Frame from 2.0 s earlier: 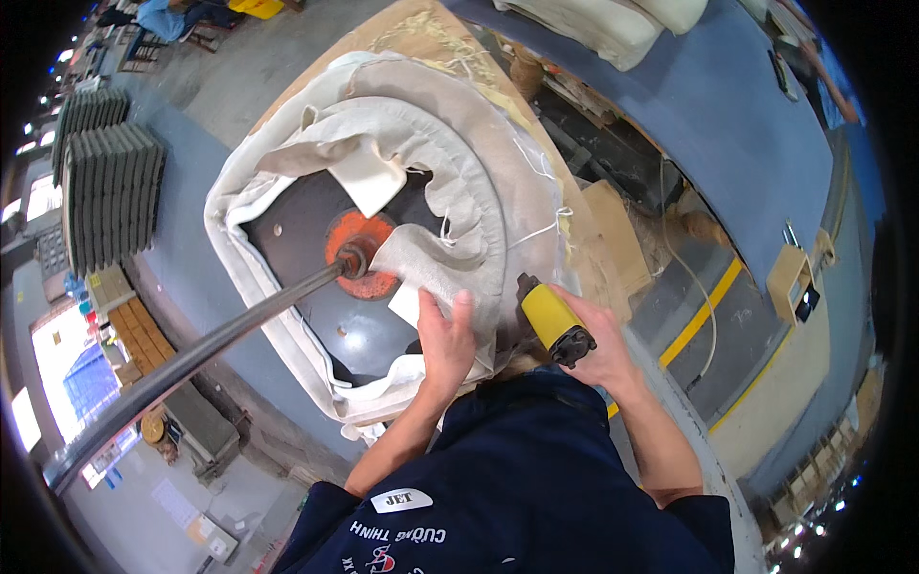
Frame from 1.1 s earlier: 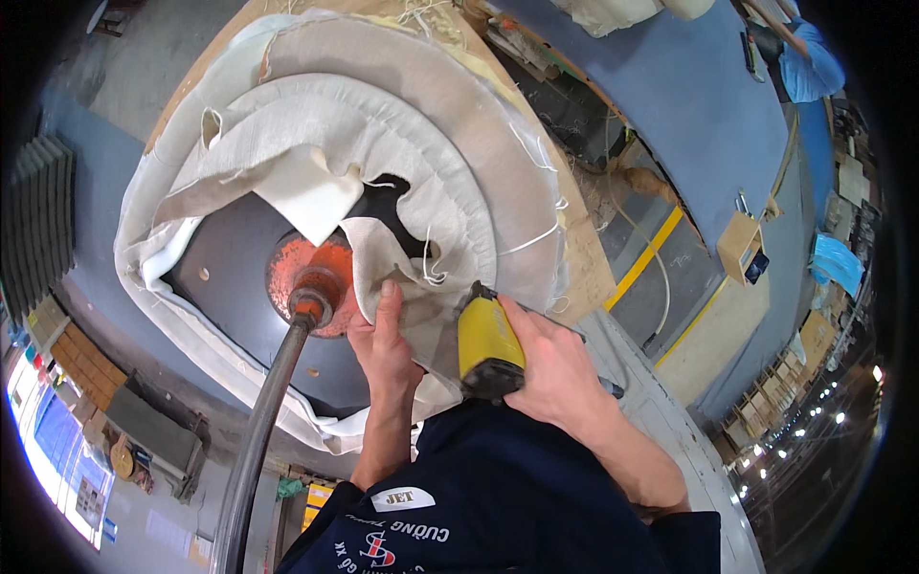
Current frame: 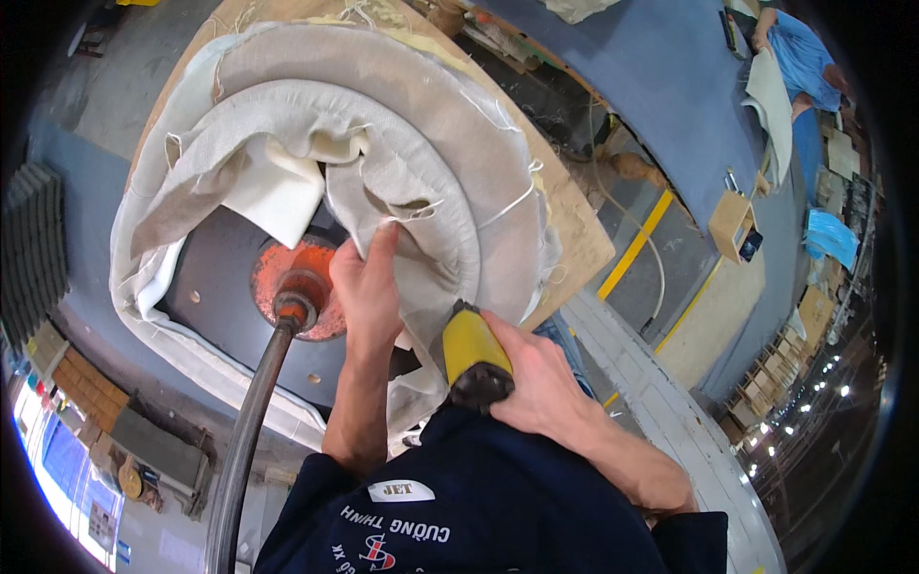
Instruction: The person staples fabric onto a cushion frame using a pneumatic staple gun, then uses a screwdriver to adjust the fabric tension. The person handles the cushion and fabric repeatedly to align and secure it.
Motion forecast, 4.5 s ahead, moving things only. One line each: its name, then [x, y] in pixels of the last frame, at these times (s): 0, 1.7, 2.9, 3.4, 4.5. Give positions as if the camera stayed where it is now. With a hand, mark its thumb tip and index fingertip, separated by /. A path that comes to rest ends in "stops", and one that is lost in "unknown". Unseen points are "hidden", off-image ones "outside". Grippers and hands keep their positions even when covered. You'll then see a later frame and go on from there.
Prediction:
yellow pneumatic staple gun: [475, 356] [460, 297] [464, 262] [454, 261] [462, 239]
beige seat cushion with black base: [304, 258] [288, 214] [281, 209] [278, 194] [275, 193]
left hand: [387, 221]/[402, 219] [401, 205]/[407, 218] [410, 224]/[402, 224] [408, 199]/[398, 200] [416, 203]/[412, 181]
right hand: [488, 383]/[487, 306] [480, 334]/[477, 250] [474, 298]/[466, 230] [473, 305]/[468, 222] [469, 272]/[456, 205]

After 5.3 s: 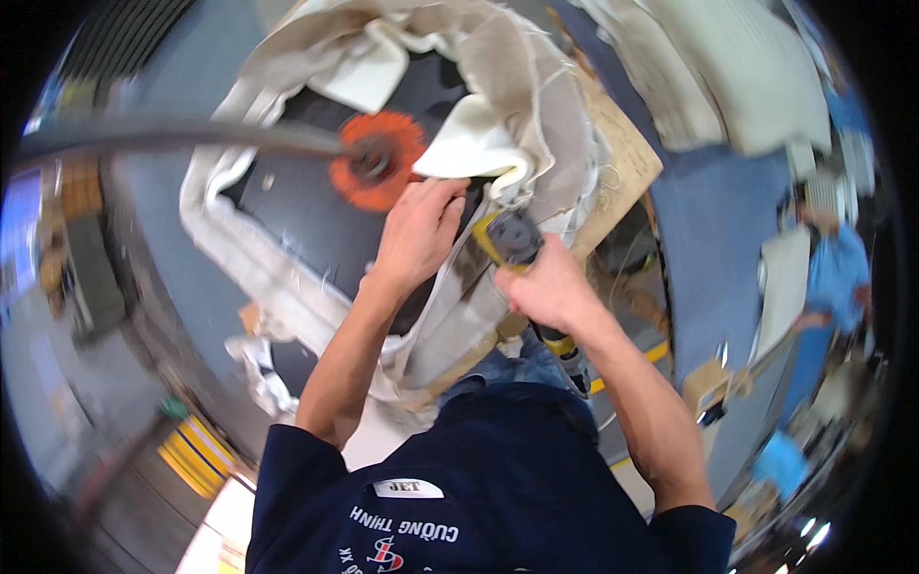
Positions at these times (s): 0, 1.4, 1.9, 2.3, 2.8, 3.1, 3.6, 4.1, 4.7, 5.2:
yellow pneumatic staple gun: [513, 244] [523, 290] [513, 287] [510, 287] [509, 291] [510, 289] [506, 296] [510, 310] [495, 295] [653, 321]
beige seat cushion with black base: [366, 187] [360, 204] [356, 212] [355, 210] [355, 211] [354, 211] [354, 212] [353, 214] [354, 217] [369, 211]
left hand: [465, 219]/[466, 193] [521, 307]/[511, 258] [522, 322]/[513, 270] [518, 316]/[513, 266] unknown
right hand: [503, 273]/[507, 262] [516, 273]/[519, 268] [518, 262]/[516, 249] [519, 261]/[519, 249] [518, 263]/[518, 253] [518, 264]/[516, 250] [516, 267]/[516, 255] [516, 279]/[519, 265] [512, 281]/[518, 273] [636, 324]/[642, 313]

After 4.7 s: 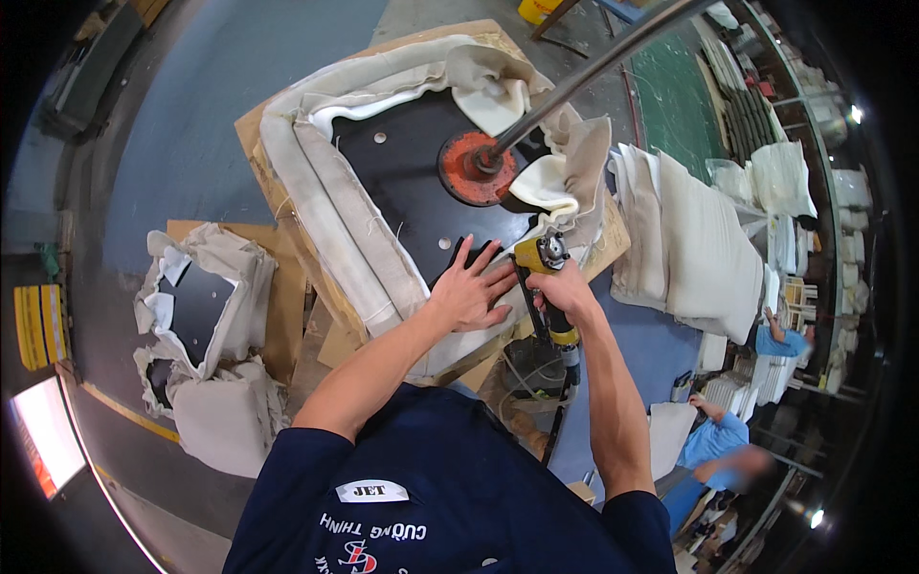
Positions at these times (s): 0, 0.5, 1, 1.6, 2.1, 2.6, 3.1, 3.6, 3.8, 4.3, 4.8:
yellow pneumatic staple gun: [544, 267] [574, 388] [583, 398] [616, 354] [610, 358] stops
beige seat cushion with black base: [438, 179] [461, 182] [481, 172] [446, 176] [466, 174] [468, 163] [476, 164] [478, 163] [476, 170] [481, 170] [477, 157]
left hand: [509, 309]/[518, 273] [482, 305]/[504, 273] [466, 289]/[456, 267] [424, 288]/[413, 258] [397, 258]/[398, 223] [413, 245]/[394, 211] [403, 239]/[392, 201] [403, 256]/[389, 220] [400, 263]/[386, 229] [395, 274]/[375, 241] [394, 225]/[395, 207]
right hand: [527, 283]/[530, 283] [560, 388]/[565, 383] [586, 390]/[592, 394] [595, 342]/[613, 340] [626, 240]/[648, 223] [568, 238]/[581, 227] [558, 248]/[573, 238] [558, 251]/[571, 240] [548, 246]/[570, 220] [544, 245]/[570, 210] [540, 244]/[544, 227]

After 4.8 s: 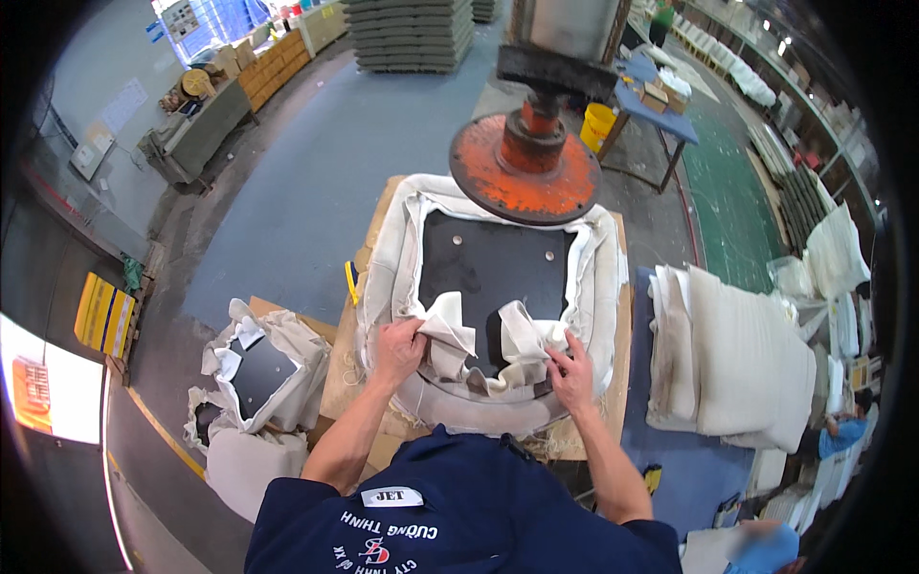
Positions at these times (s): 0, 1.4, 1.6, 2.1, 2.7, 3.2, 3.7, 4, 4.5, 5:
beige seat cushion with black base: [491, 287] [515, 392] [509, 344] [480, 362] [491, 359] [501, 360] [502, 366] [490, 370] [266, 331] [217, 374]
left hand: [419, 337]/[421, 323] [313, 410]/[321, 387] [348, 367]/[363, 355] [356, 387]/[366, 382] [359, 394]/[385, 391] [346, 380]/[393, 375] [384, 349]/[393, 360] [374, 350]/[378, 359] [174, 394]/[185, 398] [251, 464]/[257, 464]
right hand: [548, 364]/[552, 349] [653, 424]/[644, 404] [665, 386]/[646, 375] [609, 403]/[586, 401] [618, 412]/[604, 409] [623, 420]/[611, 419] [615, 361]/[619, 356] [612, 343]/[619, 335] [341, 280]/[355, 258] [350, 415]/[351, 401]

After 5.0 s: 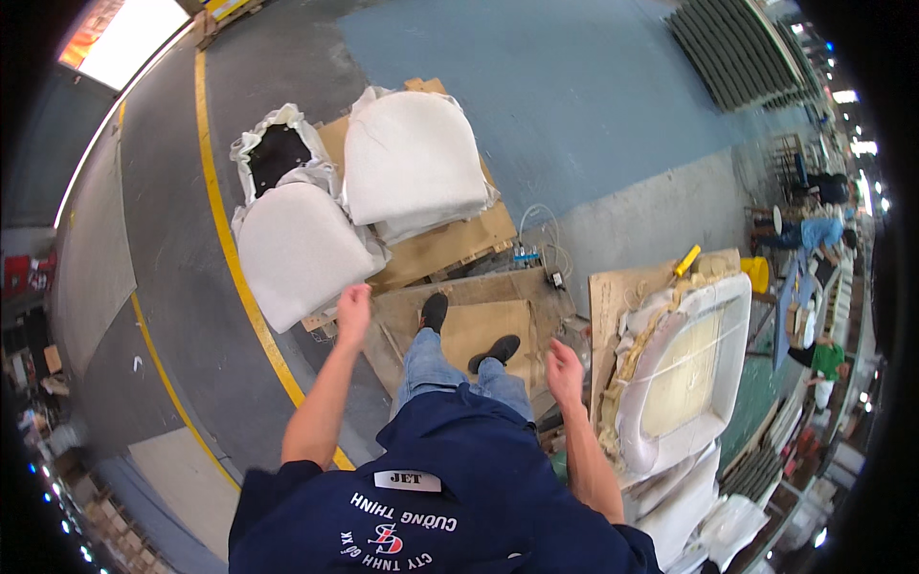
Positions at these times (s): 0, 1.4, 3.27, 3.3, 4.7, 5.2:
beige seat cushion with loose cover: [682, 514] [682, 514] [654, 466] [651, 468] [647, 401] [661, 360]
left hand: [364, 285]/[366, 287] [650, 462]/[666, 454] [687, 492]/[685, 474] [686, 493]/[684, 474] [704, 368]/[704, 335] [699, 323]/[700, 289]
right hand: [552, 356]/[557, 340] [634, 497]/[642, 493] [625, 528]/[615, 516] [626, 530]/[617, 517] [704, 471]/[697, 462] [711, 416]/[712, 410]

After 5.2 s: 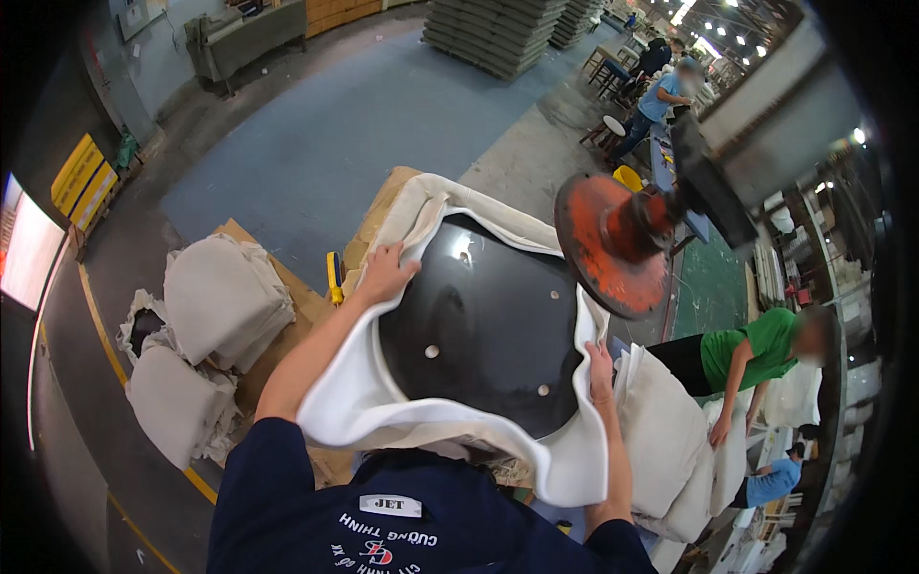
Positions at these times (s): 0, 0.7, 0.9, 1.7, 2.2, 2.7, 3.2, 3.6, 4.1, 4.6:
beige seat cushion with loose cover: [481, 330] [474, 335] [473, 331] [470, 331] [470, 328] [470, 330] [475, 337] [470, 327] [486, 342] [497, 340]
left hand: [415, 263]/[399, 233] [422, 258]/[406, 235] [425, 238]/[405, 230] [436, 243]/[416, 235] [435, 242]/[418, 230] [433, 248]/[413, 230] [324, 334]/[327, 314] [332, 338]/[342, 340] [294, 327]/[304, 325] [292, 324]/[298, 320]
right hand: [588, 341]/[591, 333] [588, 351]/[594, 345] [599, 332]/[598, 332] [587, 330]/[593, 331] [583, 331]/[590, 332] [576, 326]/[585, 324] [575, 458]/[569, 450] [560, 478]/[555, 466] [546, 488]/[556, 480] [545, 495]/[549, 490]

